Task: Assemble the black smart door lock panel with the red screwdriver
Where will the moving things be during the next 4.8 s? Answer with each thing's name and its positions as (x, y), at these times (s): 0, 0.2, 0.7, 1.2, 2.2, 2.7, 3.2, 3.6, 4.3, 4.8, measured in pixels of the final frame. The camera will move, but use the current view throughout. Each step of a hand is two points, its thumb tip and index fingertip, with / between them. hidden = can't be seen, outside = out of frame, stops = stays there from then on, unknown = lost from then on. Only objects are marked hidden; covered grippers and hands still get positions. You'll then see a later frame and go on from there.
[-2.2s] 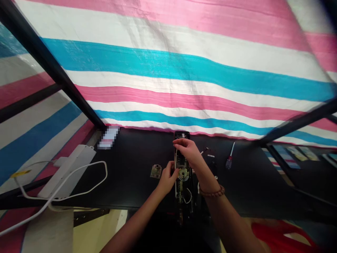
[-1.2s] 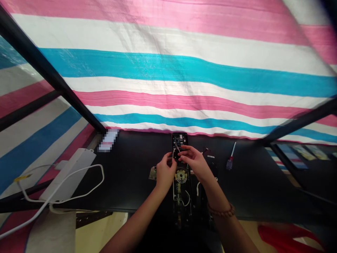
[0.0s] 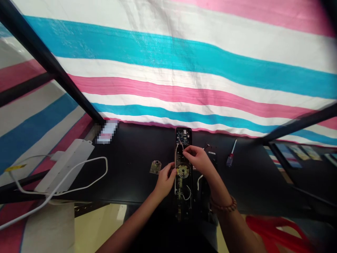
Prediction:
thick white wrapped cable: (199, 181) (199, 181) (199, 181) (199, 181) (199, 181) (199, 181) (199, 181) (199, 181) (199, 181) (204, 166)
right hand: (183, 154)/(182, 156) (179, 160)/(178, 162) (179, 159)/(177, 160) (179, 158)/(176, 160) (179, 160)/(177, 161) (180, 162)/(177, 163) (181, 161)/(178, 161) (180, 161)/(178, 158) (218, 156)/(215, 154) (210, 144)/(206, 144)

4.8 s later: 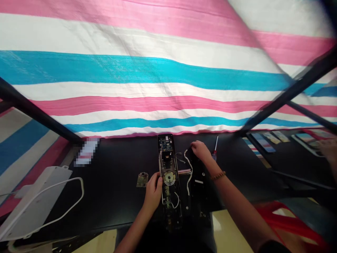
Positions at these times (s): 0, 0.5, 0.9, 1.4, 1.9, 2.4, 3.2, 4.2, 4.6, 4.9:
thick white wrapped cable: (191, 169) (181, 181) (180, 181) (180, 179) (180, 178) (180, 177) (181, 182) stops
short grey connector wire: (180, 160) hidden hidden hidden hidden hidden (180, 158) (164, 153) (163, 155) (163, 155)
right hand: (194, 146)/(190, 146) (174, 151)/(170, 151) (175, 151)/(171, 151) (174, 152)/(171, 151) (173, 151)/(170, 152) (173, 152)/(170, 151) (189, 159)/(188, 159) (166, 155)/(165, 156) (167, 157)/(164, 158) (168, 158)/(165, 158)

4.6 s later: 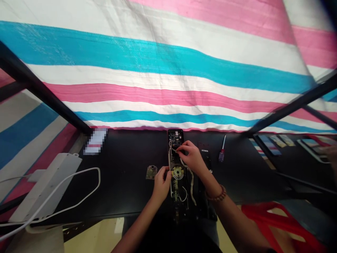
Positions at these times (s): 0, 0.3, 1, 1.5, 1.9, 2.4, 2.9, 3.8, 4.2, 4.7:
right hand: (179, 151)/(176, 152) (179, 152)/(176, 153) (179, 152)/(176, 154) (179, 152)/(176, 153) (179, 153)/(176, 153) (179, 153)/(176, 153) (178, 153)/(176, 155) (175, 148)/(175, 149) (177, 147)/(175, 146) (187, 150)/(186, 153)

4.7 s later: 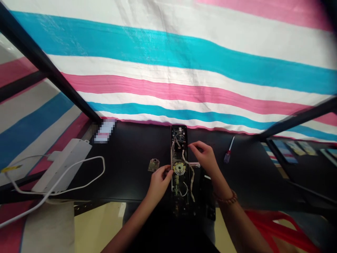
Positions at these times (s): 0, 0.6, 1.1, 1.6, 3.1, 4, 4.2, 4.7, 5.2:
small brass metal plate: (153, 165) (156, 167) (163, 169) (159, 165) (180, 171) stops
left hand: (170, 171)/(172, 170) (158, 163)/(158, 159) (174, 167)/(173, 162) (183, 174)/(183, 166) (183, 171)/(184, 167) (177, 180)/(177, 170) (158, 177)/(159, 169) (130, 164)/(129, 161) (130, 162)/(129, 161)
right hand: (190, 147)/(189, 151) (202, 173)/(199, 176) (200, 172)/(196, 175) (203, 174)/(199, 176) (226, 169)/(222, 169) stops

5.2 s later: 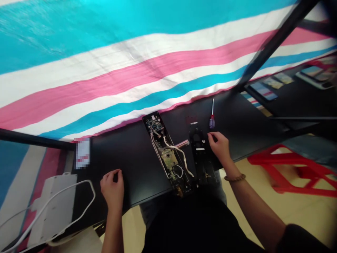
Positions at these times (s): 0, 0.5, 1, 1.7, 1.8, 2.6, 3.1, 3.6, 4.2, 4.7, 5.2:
black lock back cover plate: (201, 153) (201, 153) (201, 153) (201, 153) (200, 153) (198, 152) (199, 149) (197, 145) (200, 145) (197, 146) (196, 146)
left hand: (120, 172)/(120, 171) (120, 172)/(120, 171) (118, 173)/(116, 170) (167, 171)/(163, 162) (163, 164)/(164, 160) (153, 141)/(155, 138) (158, 160)/(162, 154) (160, 159)/(163, 155) (160, 159)/(164, 154) (162, 159)/(164, 154) (166, 162)/(164, 155)
right hand: (210, 135)/(208, 136) (195, 149)/(192, 147) (184, 160)/(181, 160) (211, 173)/(208, 167) (212, 177)/(207, 169) (202, 172)/(199, 160) (207, 164)/(202, 157) (205, 159)/(201, 153) (207, 158)/(202, 153) (206, 160)/(203, 155) (205, 161)/(201, 156)

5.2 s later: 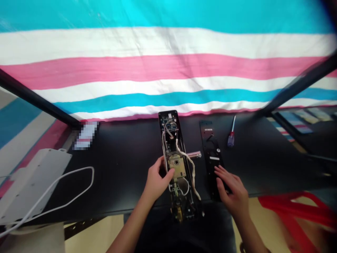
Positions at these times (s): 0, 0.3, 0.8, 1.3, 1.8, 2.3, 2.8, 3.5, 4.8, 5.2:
left hand: (172, 168)/(170, 159) (167, 164)/(169, 157) (166, 163)/(169, 156) stops

